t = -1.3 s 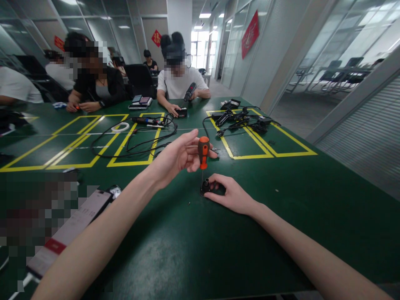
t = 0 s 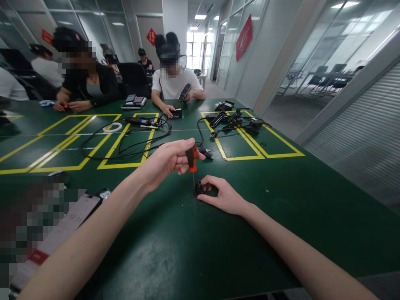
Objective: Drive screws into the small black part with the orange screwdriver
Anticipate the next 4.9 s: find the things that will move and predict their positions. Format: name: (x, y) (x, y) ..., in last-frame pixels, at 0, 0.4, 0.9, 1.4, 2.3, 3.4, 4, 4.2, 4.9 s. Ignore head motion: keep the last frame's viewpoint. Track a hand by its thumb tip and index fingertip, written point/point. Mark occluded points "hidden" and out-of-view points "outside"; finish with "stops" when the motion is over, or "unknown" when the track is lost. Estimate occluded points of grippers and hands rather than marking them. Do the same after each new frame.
left hand: (200, 140)/(198, 155) (197, 144)/(200, 155) (196, 139)/(197, 155) (196, 140)/(198, 155) (199, 149)/(201, 153) (198, 140)/(201, 158) (198, 140)/(198, 152) stops

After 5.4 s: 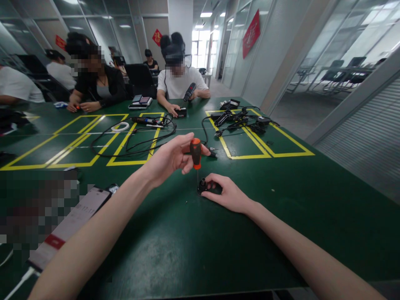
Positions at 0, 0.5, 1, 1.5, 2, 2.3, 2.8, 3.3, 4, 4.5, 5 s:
left hand: (202, 137)/(205, 154) (207, 144)/(207, 153) (204, 139)/(209, 149) (202, 139)/(206, 153) (206, 143)/(205, 155) (205, 138)/(205, 152) stops

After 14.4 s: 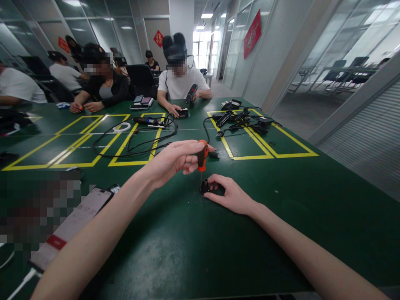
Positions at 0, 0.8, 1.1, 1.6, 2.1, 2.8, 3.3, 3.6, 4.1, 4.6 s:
left hand: (210, 145)/(213, 154) (206, 140)/(212, 153) (208, 143)/(213, 150) (205, 138)/(208, 152) (206, 143)/(211, 153) (207, 143)/(207, 150) (204, 138)/(210, 152) (205, 137)/(211, 152) (205, 135)/(212, 153) (208, 139)/(211, 153)

